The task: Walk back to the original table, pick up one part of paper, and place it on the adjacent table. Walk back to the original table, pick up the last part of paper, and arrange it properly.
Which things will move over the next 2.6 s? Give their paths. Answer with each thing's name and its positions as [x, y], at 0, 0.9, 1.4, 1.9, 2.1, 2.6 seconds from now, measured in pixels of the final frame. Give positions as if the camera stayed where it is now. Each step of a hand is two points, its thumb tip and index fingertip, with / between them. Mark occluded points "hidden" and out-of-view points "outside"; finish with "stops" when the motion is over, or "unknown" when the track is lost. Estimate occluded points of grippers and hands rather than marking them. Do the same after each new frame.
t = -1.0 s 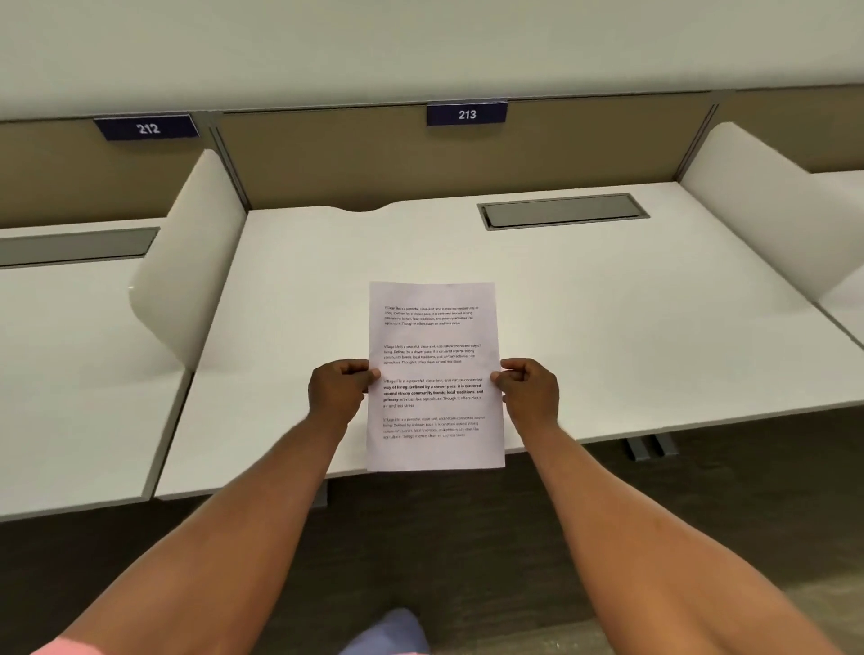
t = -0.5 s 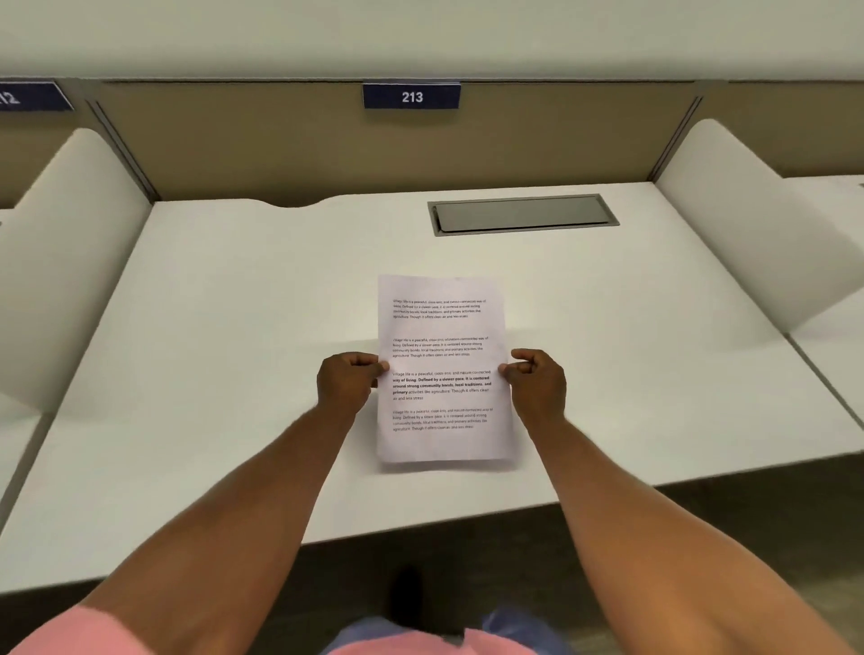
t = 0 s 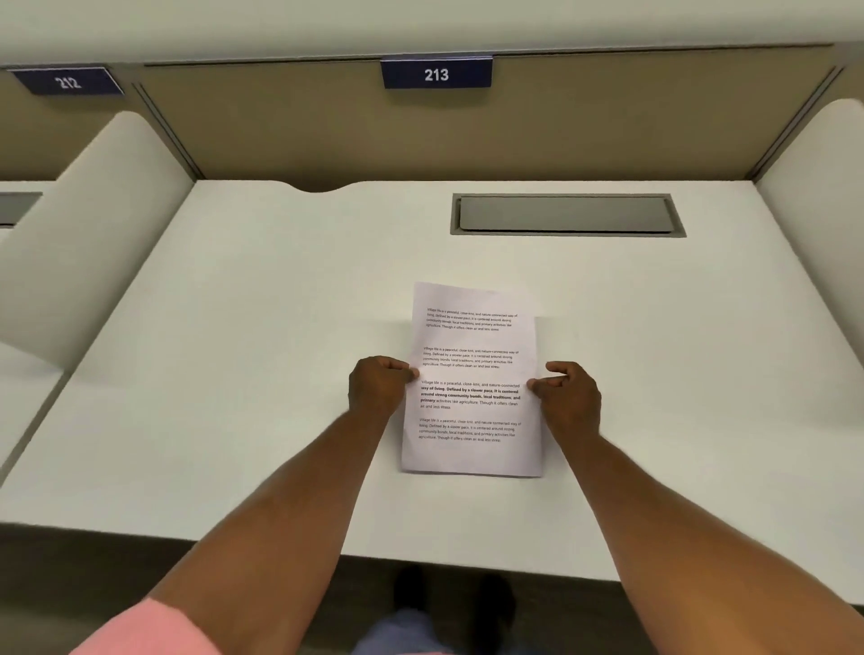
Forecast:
printed white paper sheet: [474, 378] [486, 398] [480, 405] stops
left hand: [420, 374]/[412, 376] [431, 390]/[418, 394] [440, 398]/[408, 360] [416, 421]/[372, 364] [383, 435]/[334, 379] [189, 488]/[123, 436]
right hand: [532, 383]/[545, 370] [546, 398]/[558, 381] [519, 406]/[547, 361] [481, 413]/[513, 353] [443, 422]/[469, 356] [239, 464]/[261, 383]

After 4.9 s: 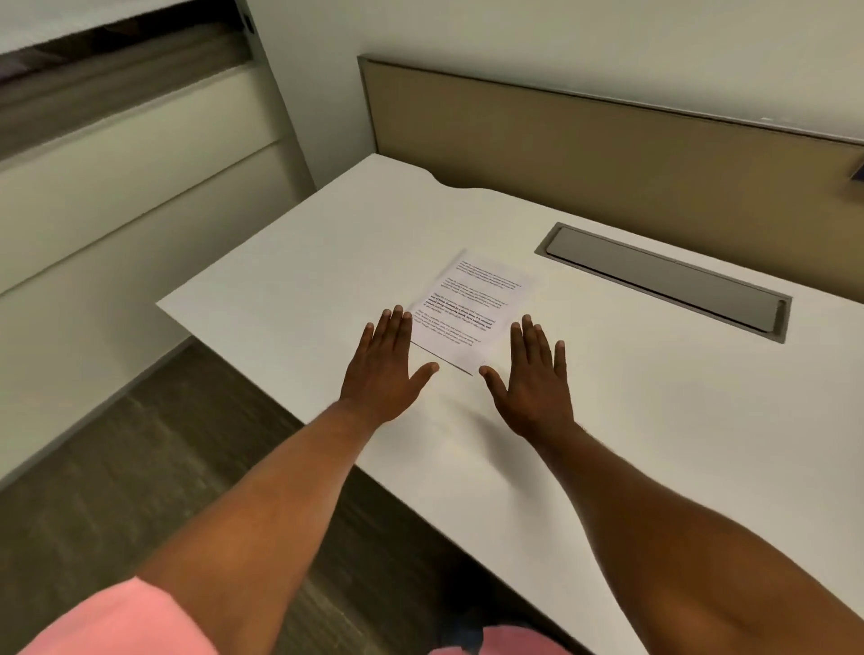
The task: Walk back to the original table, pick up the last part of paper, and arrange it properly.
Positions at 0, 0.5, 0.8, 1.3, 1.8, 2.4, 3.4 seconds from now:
printed white paper sheet: [467, 308] [467, 308] [467, 308] [462, 315] [470, 315] [515, 338] [522, 403]
left hand: [431, 362]/[401, 314] [422, 314]/[400, 295] [429, 304]/[410, 285] [435, 301]/[418, 294] [444, 291]/[443, 293] [475, 307]/[477, 310] [486, 372]/[469, 372]
right hand: [487, 366]/[518, 327] [470, 343]/[503, 322] [458, 342]/[491, 323] [457, 351]/[491, 319] [493, 343]/[530, 330] [558, 363]/[575, 364] [574, 423]/[583, 432]

